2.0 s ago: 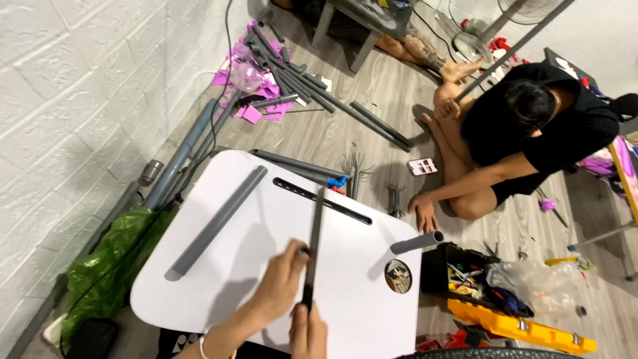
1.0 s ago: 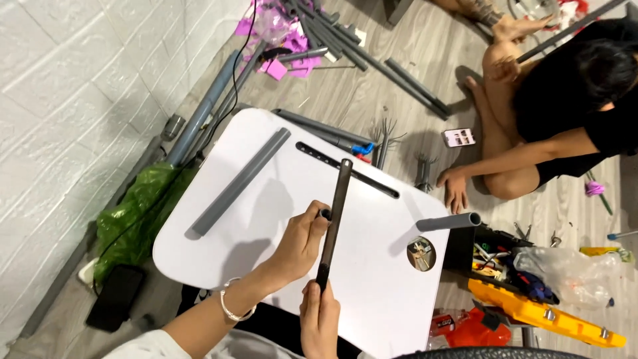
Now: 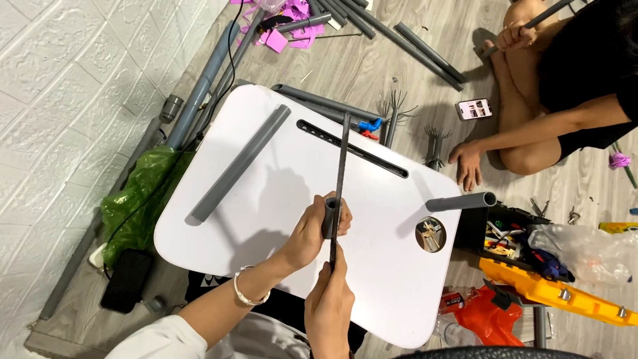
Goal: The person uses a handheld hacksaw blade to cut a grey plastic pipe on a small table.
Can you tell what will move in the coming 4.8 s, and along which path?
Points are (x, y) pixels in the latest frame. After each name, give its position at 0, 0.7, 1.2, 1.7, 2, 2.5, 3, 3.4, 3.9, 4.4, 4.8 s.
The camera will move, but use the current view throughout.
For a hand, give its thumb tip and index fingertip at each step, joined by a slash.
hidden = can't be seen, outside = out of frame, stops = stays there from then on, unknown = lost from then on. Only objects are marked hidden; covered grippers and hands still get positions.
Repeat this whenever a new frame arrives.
hacksaw blade with black taped handle: (340, 189) (338, 202) (318, 214) (335, 200) (334, 205) (327, 210) (326, 204) (319, 211) (338, 198) (323, 202) (317, 209)
grey plastic pipe: (330, 217) (327, 214) (311, 204) (325, 215) (324, 216) (319, 207) (318, 201) (312, 196) (325, 215) (315, 198) (309, 192)
left hand: (317, 195)/(338, 226) (319, 206)/(325, 229) (315, 203)/(318, 224) (321, 207)/(326, 230) (320, 208)/(324, 231) (320, 204)/(321, 222) (319, 197)/(323, 217) (317, 194)/(322, 210) (324, 206)/(327, 227) (317, 196)/(320, 216) (314, 191)/(317, 214)
right hand: (326, 268)/(338, 247) (319, 274)/(338, 243) (317, 274)/(327, 245) stops

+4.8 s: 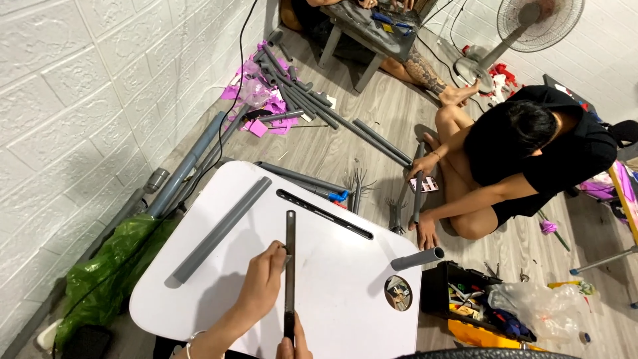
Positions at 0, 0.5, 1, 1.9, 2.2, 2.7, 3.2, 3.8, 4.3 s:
hacksaw blade with black taped handle: (290, 276) (310, 262) (296, 279) (305, 244) (292, 262) (316, 254) (307, 261) (316, 265) (308, 267)
grey plastic pipe: (283, 254) (298, 277) (290, 258) (301, 257) (284, 240) (305, 260) (300, 251) (307, 261) (298, 259)
left hand: (287, 253)/(290, 276) (293, 265)/(296, 287) (287, 251)/(292, 273) (289, 235)/(307, 266) (284, 233)/(293, 253) (304, 251)/(305, 266) (309, 254)/(307, 271) (316, 263)/(309, 272) (310, 259)/(307, 273)
right hand: (295, 333)/(302, 312) (297, 328)/(303, 305) (290, 340)/(298, 315) (293, 326)/(312, 291) (298, 327)/(311, 294) (307, 317)/(318, 285) (309, 322)/(318, 295) (308, 327)/(318, 299) (311, 326)/(317, 302)

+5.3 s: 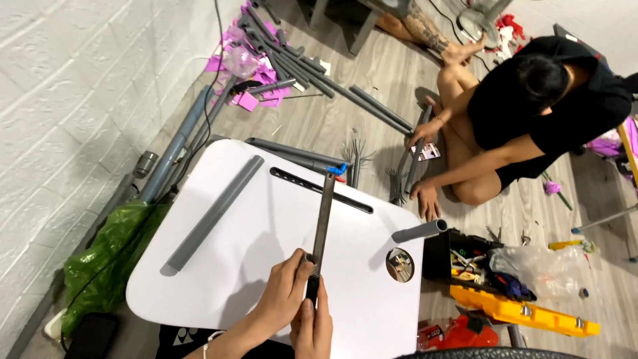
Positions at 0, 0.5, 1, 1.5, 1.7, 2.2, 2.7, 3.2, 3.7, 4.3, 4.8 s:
hacksaw blade with black taped handle: (321, 237) (300, 249) (301, 238) (295, 231) (305, 228) (305, 226) (288, 249) (315, 236) (295, 241) (305, 237) (285, 249)
grey plastic pipe: (309, 263) (293, 246) (292, 250) (286, 245) (293, 254) (293, 257) (282, 248) (305, 266) (287, 240) (300, 264) (283, 247)
left hand: (312, 259)/(309, 273) (296, 249)/(300, 265) (283, 233)/(297, 256) (269, 227)/(292, 252) (276, 237)/(297, 263) (280, 247)/(296, 267) (276, 247)/(288, 266) (298, 259)/(306, 277) (286, 241)/(295, 262) (287, 261)/(298, 275) (278, 245)/(288, 266)
right hand: (309, 302)/(312, 278) (295, 309)/(303, 282) (296, 317)/(311, 278) (293, 314)/(308, 276) (295, 311)/(311, 276) (295, 309)/(312, 276) (291, 322)/(305, 286) (305, 306)/(315, 273) (298, 310)/(308, 277) (298, 315)/(312, 281) (290, 321)/(300, 285)

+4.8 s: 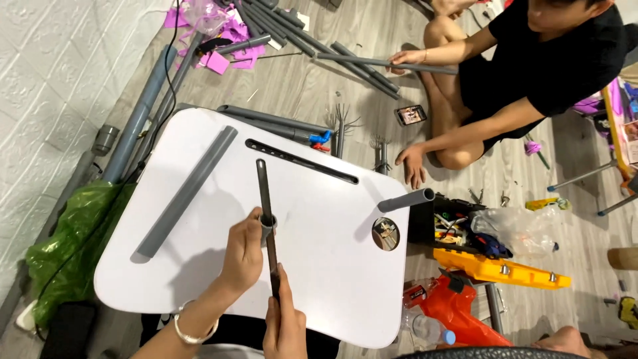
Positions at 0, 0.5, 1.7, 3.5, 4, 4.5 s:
hacksaw blade with black taped handle: (269, 227) (278, 214) (256, 232) hidden hidden (252, 224)
grey plastic pipe: (266, 227) (278, 247) (252, 221) (255, 239) (259, 235) (260, 233)
left hand: (260, 226)/(273, 246) (266, 232)/(277, 252) (247, 213)/(261, 232) (251, 219)/(263, 240) (253, 216)/(266, 236) (256, 222)/(271, 237)

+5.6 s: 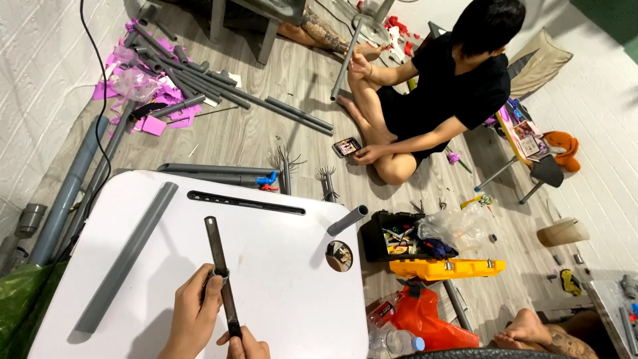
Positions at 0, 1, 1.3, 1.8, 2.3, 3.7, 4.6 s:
hacksaw blade with black taped handle: (222, 276) (221, 278) (220, 276) (213, 284) (223, 273) (235, 245) (228, 255)
grey plastic pipe: (218, 279) (212, 272) (211, 270) (197, 271) (211, 261) (233, 275) (225, 266)
left hand: (220, 272)/(225, 286) (212, 269)/(221, 280) (203, 263)/(211, 279) (195, 264)/(201, 280) (215, 260)/(220, 273) (219, 263)/(237, 279) (214, 259)/(234, 267)
right hand: (236, 331)/(227, 343) (248, 339)/(252, 310) (252, 342)/(248, 313) (247, 345)/(242, 316) (250, 338)/(248, 305) (247, 318)/(252, 281) (247, 327)/(251, 289)

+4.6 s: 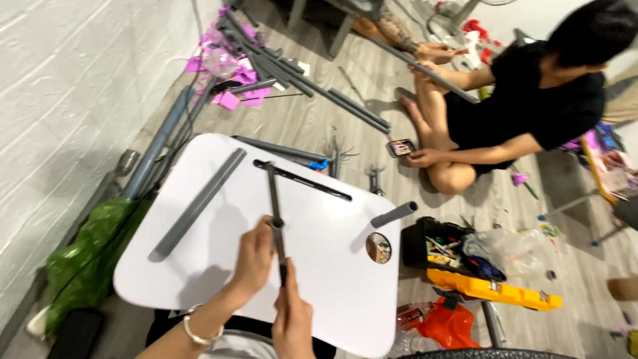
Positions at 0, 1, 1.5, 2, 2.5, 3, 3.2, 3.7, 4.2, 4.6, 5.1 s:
hacksaw blade with black taped handle: (277, 223) (296, 219) (290, 225) (290, 217) (285, 224) (267, 219) (281, 214) (288, 213) (292, 212) (294, 212) (282, 233)
grey plastic pipe: (275, 231) (285, 249) (283, 252) (281, 248) (280, 226) (265, 220) (279, 234) (284, 245) (283, 249) (283, 251) (277, 239)
left hand: (267, 222)/(282, 235) (268, 241)/(289, 256) (267, 239)/(289, 255) (268, 236)/(283, 256) (273, 227)/(286, 244) (263, 221)/(274, 240) (268, 220)/(276, 239) (274, 232)/(282, 247) (272, 234)/(287, 255) (268, 234)/(286, 256) (266, 228)/(282, 246)
right hand: (283, 292)/(292, 259) (291, 294)/(306, 264) (287, 297)/(301, 267) (281, 293)/(297, 260) (284, 290)/(296, 257) (276, 289)/(286, 254) (280, 287)/(293, 253) (281, 287)/(295, 253) (283, 290)/(298, 258) (280, 296)/(297, 265) (275, 306)/(290, 272)

